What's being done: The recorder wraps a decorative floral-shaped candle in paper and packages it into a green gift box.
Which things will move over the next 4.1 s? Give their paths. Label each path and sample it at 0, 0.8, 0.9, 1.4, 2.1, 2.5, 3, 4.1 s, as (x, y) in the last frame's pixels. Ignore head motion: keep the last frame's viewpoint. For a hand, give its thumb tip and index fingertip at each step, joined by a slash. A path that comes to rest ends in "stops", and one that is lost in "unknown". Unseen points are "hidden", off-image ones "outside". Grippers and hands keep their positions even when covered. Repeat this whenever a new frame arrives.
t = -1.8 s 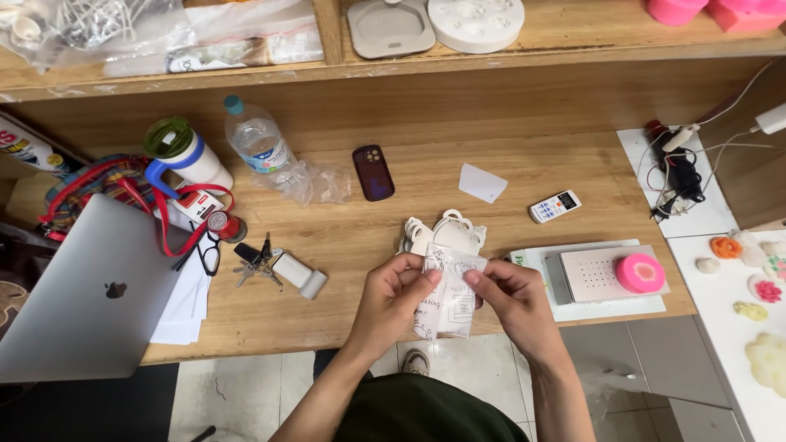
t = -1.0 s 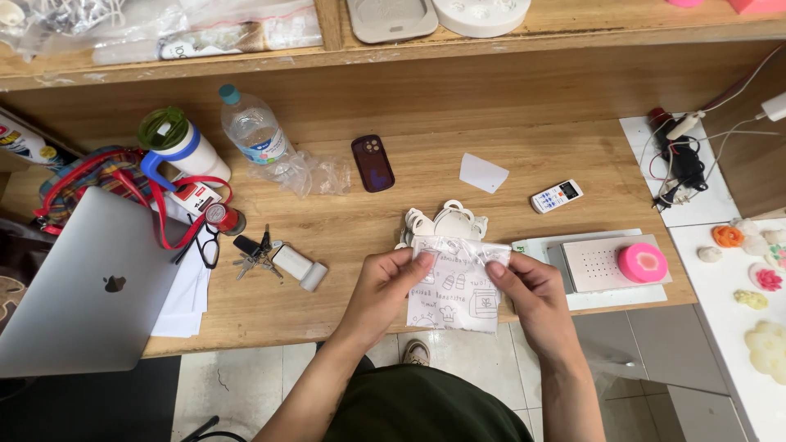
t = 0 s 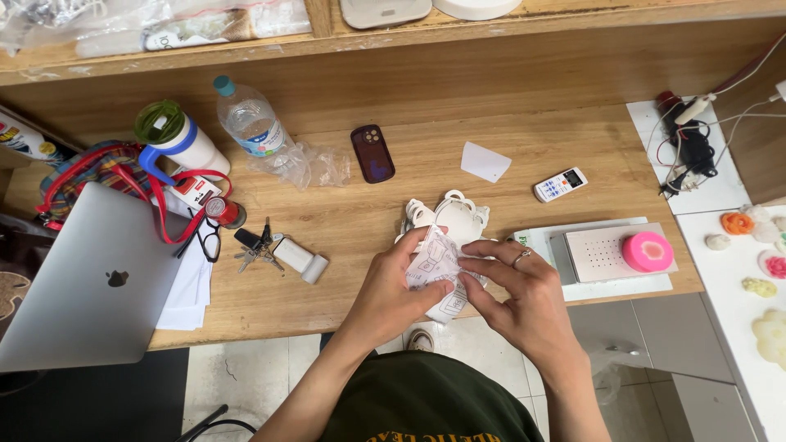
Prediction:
printed paper and clear plastic packet: (438, 273) (445, 257) (441, 256) (455, 263) (470, 278) (470, 283) (470, 279) (453, 279)
left hand: (452, 286)/(447, 235) (447, 276)/(439, 232) (445, 266)/(439, 231) (428, 238)/(434, 227) (412, 246)/(433, 238) (410, 244)/(433, 241) (405, 246)/(424, 249) (432, 282)/(443, 265)
right hand: (464, 279)/(463, 261) (512, 235)/(517, 198) (491, 256)/(494, 222) (501, 250)/(498, 244) (538, 254)/(535, 256) (541, 245)/(535, 246) (546, 255)/(534, 265) (451, 303)/(452, 279)

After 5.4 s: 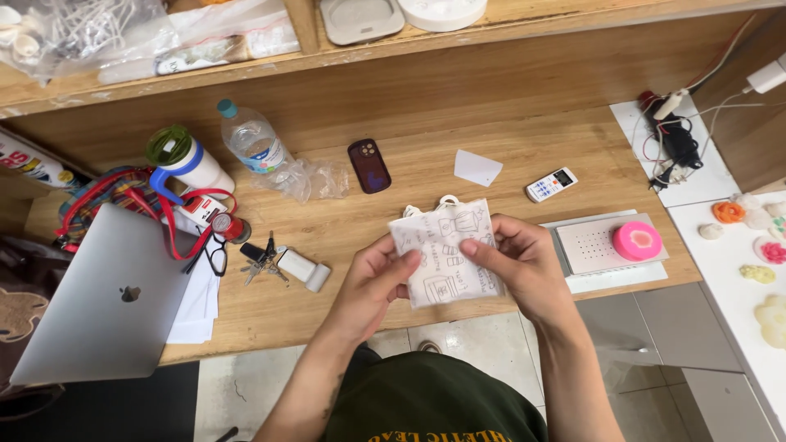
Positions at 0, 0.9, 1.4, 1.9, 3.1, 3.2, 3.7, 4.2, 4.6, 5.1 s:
printed paper and clear plastic packet: (447, 254) (448, 276) (459, 290) (435, 252) (434, 281) (434, 283) (439, 293) (440, 297) (439, 291) (438, 276)
left hand: (415, 259)/(430, 238) (408, 253)/(422, 256) (404, 280)/(427, 271) (420, 280)/(401, 270) (418, 264)/(416, 251) (418, 267)/(417, 246) (426, 272)/(428, 263) (428, 271)/(429, 262) (412, 262)/(436, 270) (421, 273)/(429, 259)
right hand: (465, 252)/(460, 246) (481, 256)/(474, 245) (497, 265)/(494, 274) (473, 252)/(466, 213) (452, 272)/(441, 243) (456, 269)/(440, 242) (454, 263)/(445, 247) (442, 280)/(436, 255) (451, 281)/(439, 264) (470, 263)/(451, 252)

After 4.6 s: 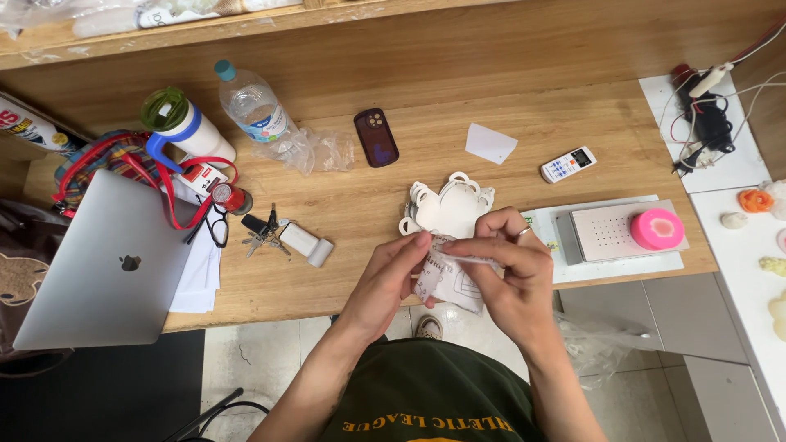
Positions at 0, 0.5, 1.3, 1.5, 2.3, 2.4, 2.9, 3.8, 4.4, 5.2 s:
printed paper and clear plastic packet: (451, 273) (451, 256) (457, 256) (464, 260) (471, 264) (469, 263) (465, 266) (515, 308) (555, 295) (443, 260)
green leaf-print petal gift box with white inside: (456, 207) (456, 207) (456, 207) (456, 207) (456, 207) (456, 207) (456, 207) (456, 207) (471, 219) (380, 264)
left hand: (424, 241)/(449, 250) (433, 252)/(442, 238) (443, 266)/(441, 233) (445, 271)/(444, 244) (455, 275)/(474, 252) (459, 276)/(473, 252) (463, 284)/(459, 247) (468, 272)/(464, 250) (434, 247)/(428, 229) (335, 247)/(357, 222)
right hand: (464, 262)/(453, 244) (486, 245)/(465, 231) (494, 248)/(474, 235) (497, 240)/(474, 233) (488, 250)/(468, 239) (485, 250)/(469, 238) (480, 249)/(466, 242) (525, 301)/(514, 297) (573, 287)/(560, 287) (432, 261)/(442, 244)

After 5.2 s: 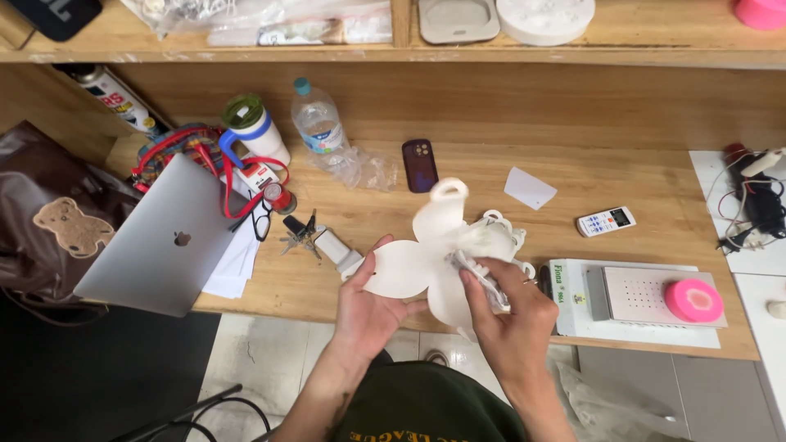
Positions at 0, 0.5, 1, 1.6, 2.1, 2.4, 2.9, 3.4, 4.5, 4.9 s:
printed paper and clear plastic packet: (479, 277) (469, 271) (455, 288) (455, 268) (449, 268) (453, 267) (444, 273) (459, 279) hidden hidden
green leaf-print petal gift box with white inside: (440, 260) (459, 263) (448, 297) (452, 272) (455, 264) (456, 266) (441, 268) (448, 280) (451, 284) (473, 276)
left hand: (376, 254)/(397, 235) (375, 302)/(426, 265) (405, 285)/(427, 277) (430, 283)/(441, 267) (435, 278)/(447, 260) (434, 266)/(445, 253) (423, 274)/(431, 247) (444, 284)/(429, 239) (452, 279)/(456, 263) (461, 279)/(466, 269)
right hand: (468, 278)/(480, 263) (469, 281)/(477, 259) (451, 327)/(439, 292) (453, 303)/(443, 269) (443, 319)/(441, 265) (461, 303)/(455, 265) (514, 307)/(513, 273) (484, 322)/(486, 276) (511, 276)/(497, 245) (495, 276)/(489, 249)

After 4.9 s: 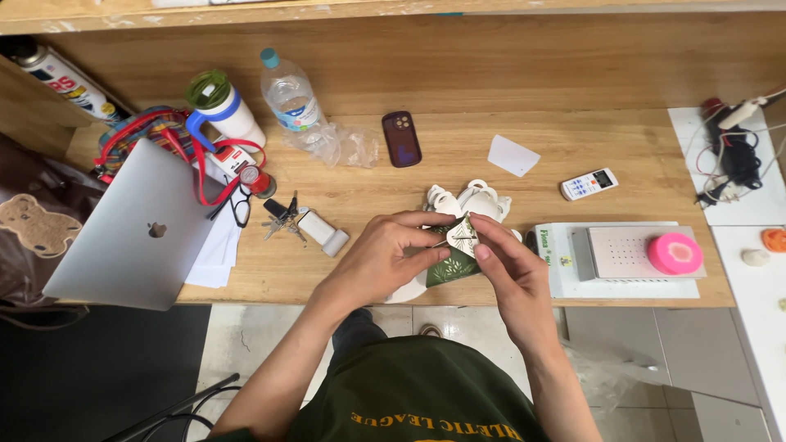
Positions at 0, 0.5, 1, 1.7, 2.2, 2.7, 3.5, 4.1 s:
green leaf-print petal gift box with white inside: (452, 255) (464, 227) (471, 222) (466, 223) (483, 228) (473, 209) (453, 216) (457, 218)
left hand: (444, 255)/(449, 244) (457, 229)/(465, 217) (463, 221)/(472, 208) (482, 235)/(481, 197) (476, 222)/(481, 204) (392, 193)/(418, 174) (435, 213)/(428, 184) (428, 212)/(433, 195)
right hand: (479, 249)/(471, 222) (488, 222)/(490, 193) (493, 206)/(495, 190) (485, 220)/(485, 206) (510, 212)/(512, 201) (526, 202)/(530, 192) (490, 229)/(488, 212) (495, 217)/(485, 205)

